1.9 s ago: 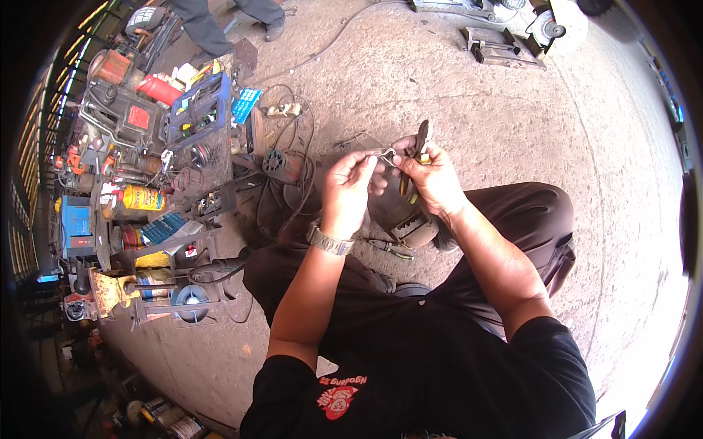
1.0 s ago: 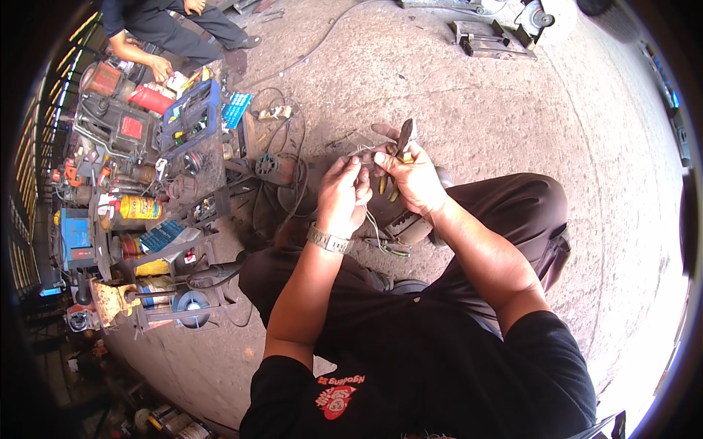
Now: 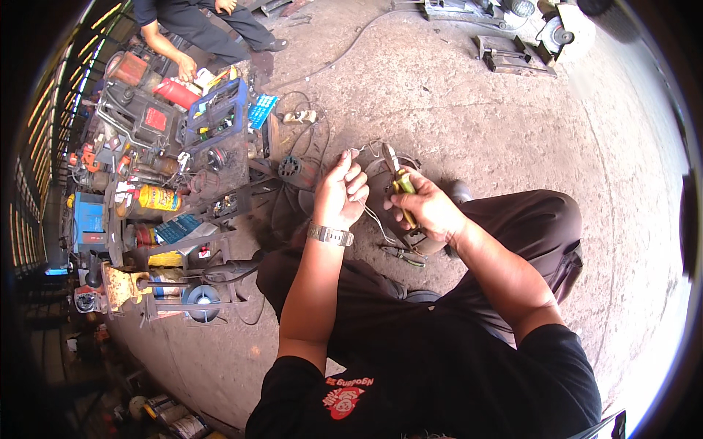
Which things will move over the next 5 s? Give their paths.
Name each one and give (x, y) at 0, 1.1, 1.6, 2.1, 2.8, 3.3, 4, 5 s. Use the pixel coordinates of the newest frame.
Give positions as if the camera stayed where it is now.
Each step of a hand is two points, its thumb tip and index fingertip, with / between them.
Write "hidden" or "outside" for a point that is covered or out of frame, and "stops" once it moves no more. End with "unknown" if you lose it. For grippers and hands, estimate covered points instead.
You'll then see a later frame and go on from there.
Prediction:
yellow-handled cutting pliers: (401, 181) (375, 170) (278, 124) (219, 115) hidden hidden (218, 121) (218, 121)
bent metal wire: (359, 153) (323, 156) (215, 192) (208, 197) (194, 211) (229, 213) (234, 183) (254, 175)
left hand: (343, 153)/(355, 154) (313, 157)/(322, 158) (213, 203)/(218, 196) (206, 207)/(211, 203) (191, 220)/(198, 209) (191, 214)/(197, 205) (222, 197)/(227, 184) (242, 183)/(249, 174)
right hand: (393, 200)/(385, 179) (374, 177)/(369, 170) (284, 136)/(287, 130) (227, 117)/(231, 109) (230, 113)/(236, 107) (255, 143)/(262, 137) (388, 258)/(390, 258) (401, 284)/(401, 283)

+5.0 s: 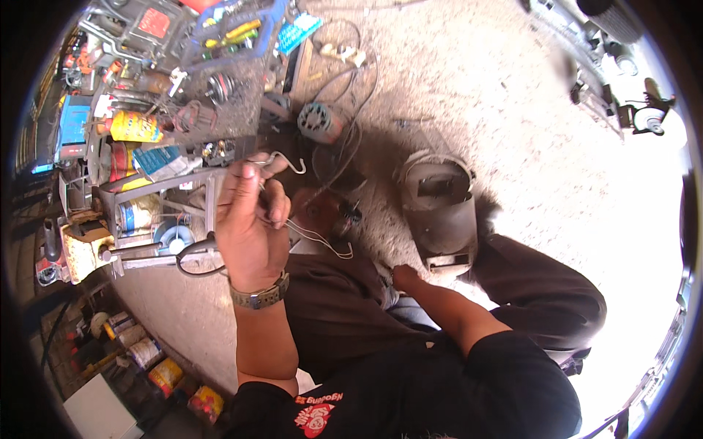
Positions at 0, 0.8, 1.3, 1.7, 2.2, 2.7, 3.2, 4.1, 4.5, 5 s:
black and green pliers: hidden (514, 220) (490, 250) (470, 260) (462, 265) (465, 262) (473, 256) (485, 216) (480, 217) (485, 221)
bent metal wire: (267, 160) (388, 233) (414, 171) (423, 168) (424, 179) (425, 181) (437, 187) (430, 165) (435, 176) (443, 193)
left hand: (244, 171)/(259, 156) (364, 146)/(370, 155) (393, 160)/(410, 169) (403, 160)/(409, 167) (409, 169)/(416, 183) (412, 172)/(425, 188) (430, 182)/(440, 201) (423, 164)/(424, 179) (422, 172)/(437, 182) (424, 179)/(450, 172)
right hand: (395, 279)/(395, 276) (525, 203)/(510, 193) (478, 245)/(481, 208) (450, 263)/(443, 227) (449, 268)/(437, 244) (444, 269)/(434, 232) (454, 262)/(461, 213) (484, 230)/(491, 190) (477, 233)/(483, 196) (477, 233)/(490, 190)

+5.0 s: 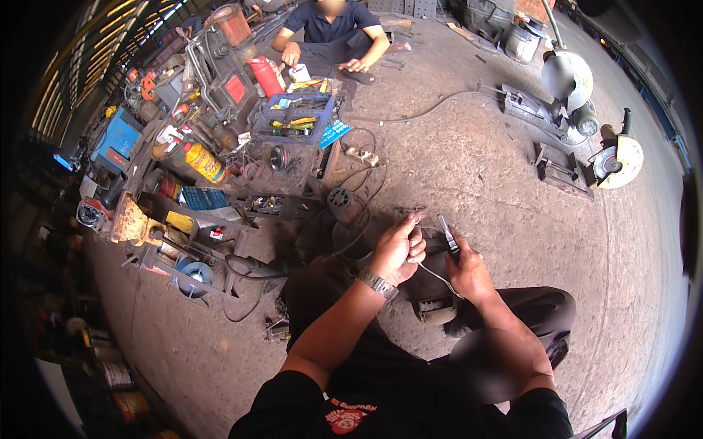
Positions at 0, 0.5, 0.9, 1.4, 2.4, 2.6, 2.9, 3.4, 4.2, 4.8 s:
black and green pliers: (450, 241) (444, 241) (441, 243) (443, 243) (440, 254) (445, 255) (462, 235) (446, 254) (449, 256) (442, 248)
bent metal wire: (423, 226) (420, 224) (421, 224) (429, 223) (422, 221) (425, 224) (408, 206) (431, 221) (429, 230) (415, 221)
left hand: (411, 216)/(427, 215) (408, 218)/(427, 223) (409, 220)/(427, 221) (411, 221)/(430, 223) (417, 226)/(418, 202) (418, 224)/(421, 206) (400, 212)/(404, 222) (420, 232)/(427, 223) (422, 245)/(424, 237) (409, 232)/(409, 227)
right hand: (449, 258)/(454, 228) (450, 258)/(454, 225) (447, 261)/(452, 226) (444, 260)/(447, 238) (430, 271)/(426, 258) (434, 269)/(431, 255) (451, 253)/(455, 239) (436, 271)/(433, 260) (436, 274)/(435, 260) (437, 265)/(445, 245)

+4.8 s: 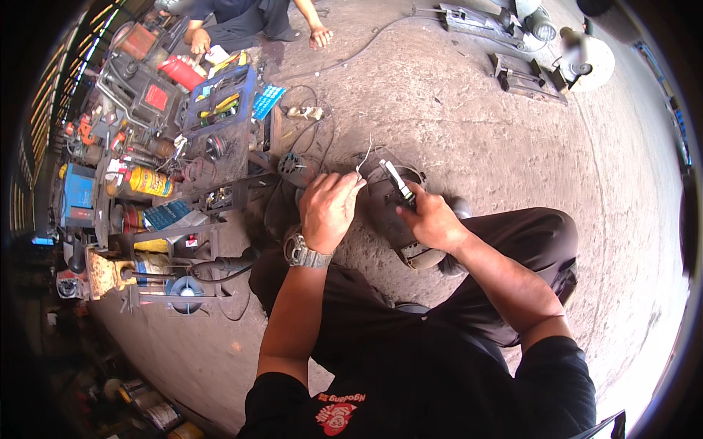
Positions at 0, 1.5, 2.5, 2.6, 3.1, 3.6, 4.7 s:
black and green pliers: (403, 189) (410, 184) (407, 186) (401, 195) (401, 203) (401, 188) (411, 170)
bent metal wire: (359, 169) (368, 176) (367, 163) (368, 165) (376, 168) (369, 174) (381, 163)
left hand: (356, 184)/(355, 178) (350, 182)/(365, 192) (355, 168)/(361, 169) (357, 171)/(363, 171) (363, 173)/(368, 174) (361, 179)/(360, 178) (370, 171)/(373, 171)
right hand: (402, 210)/(407, 184) (398, 205)/(398, 191) (400, 206)/(403, 194) (391, 214)/(386, 205) (390, 218)/(383, 212) (405, 204)/(408, 178) (408, 189)/(412, 168)

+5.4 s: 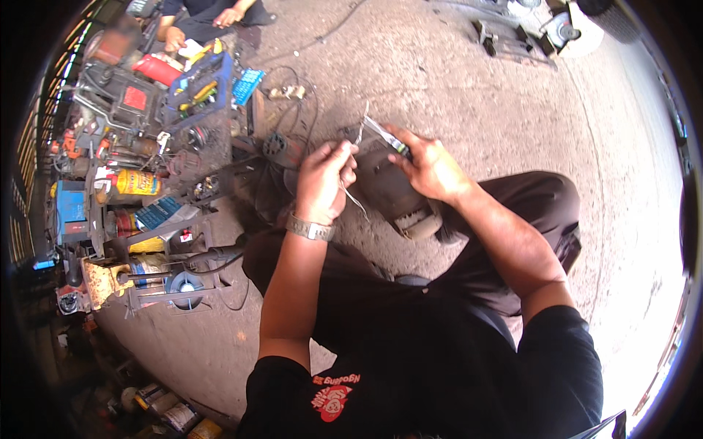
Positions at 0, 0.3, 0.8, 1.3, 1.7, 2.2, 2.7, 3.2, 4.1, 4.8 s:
black and green pliers: (395, 144) (399, 145) (395, 145) (382, 147) (395, 150) (415, 123) (399, 150) (380, 193) (378, 189) (388, 189)
bent metal wire: (358, 140) (358, 145) (358, 143) (367, 142) (350, 136) (382, 138) (350, 128) (354, 138) (358, 138) (371, 150)
left hand: (342, 146)/(352, 149) (344, 147)/(353, 150) (345, 146)/(355, 151) (355, 152)/(367, 153) (341, 145)/(348, 147) (375, 146)/(377, 148) (339, 137)/(347, 130) (344, 139)/(352, 143) (346, 141)/(344, 142) (360, 156)/(357, 156)
right hand: (394, 157)/(388, 125) (397, 159)/(390, 127) (395, 161)/(391, 129) (399, 164)/(387, 125) (394, 170)/(395, 148) (394, 132)/(399, 123) (387, 146)/(383, 149) (370, 176)/(360, 193) (375, 201)/(368, 195) (378, 190)/(371, 189)

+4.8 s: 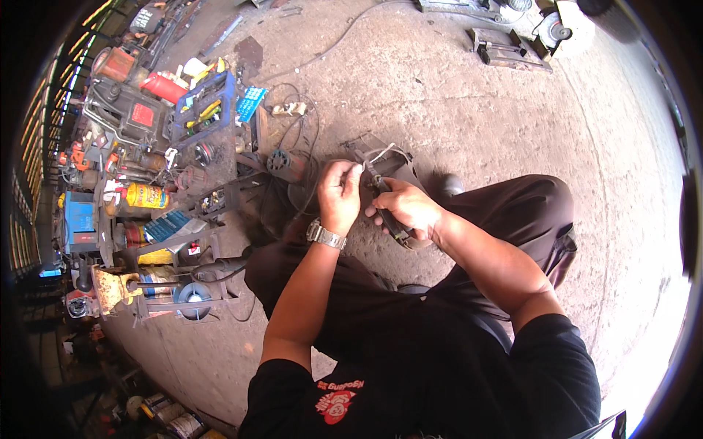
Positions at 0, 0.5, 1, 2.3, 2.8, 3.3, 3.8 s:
black and green pliers: (384, 200) (376, 238) (369, 247) (380, 184) (396, 160) (398, 170) (403, 177)
bent metal wire: (368, 162) (372, 211) (368, 201) (360, 154) (359, 148) (366, 152) (370, 156)
left hand: (357, 168)/(354, 169) (370, 219)/(365, 216) (366, 210)/(366, 210) (350, 166)/(351, 157) (356, 153)/(358, 149) (361, 162)/(365, 162) (366, 164)/(370, 166)
right hand: (374, 201)/(368, 200) (378, 252)/(379, 244) (391, 261)/(384, 249) (381, 203)/(385, 176) (410, 175)/(395, 147) (413, 185)/(397, 157) (412, 194)/(398, 165)

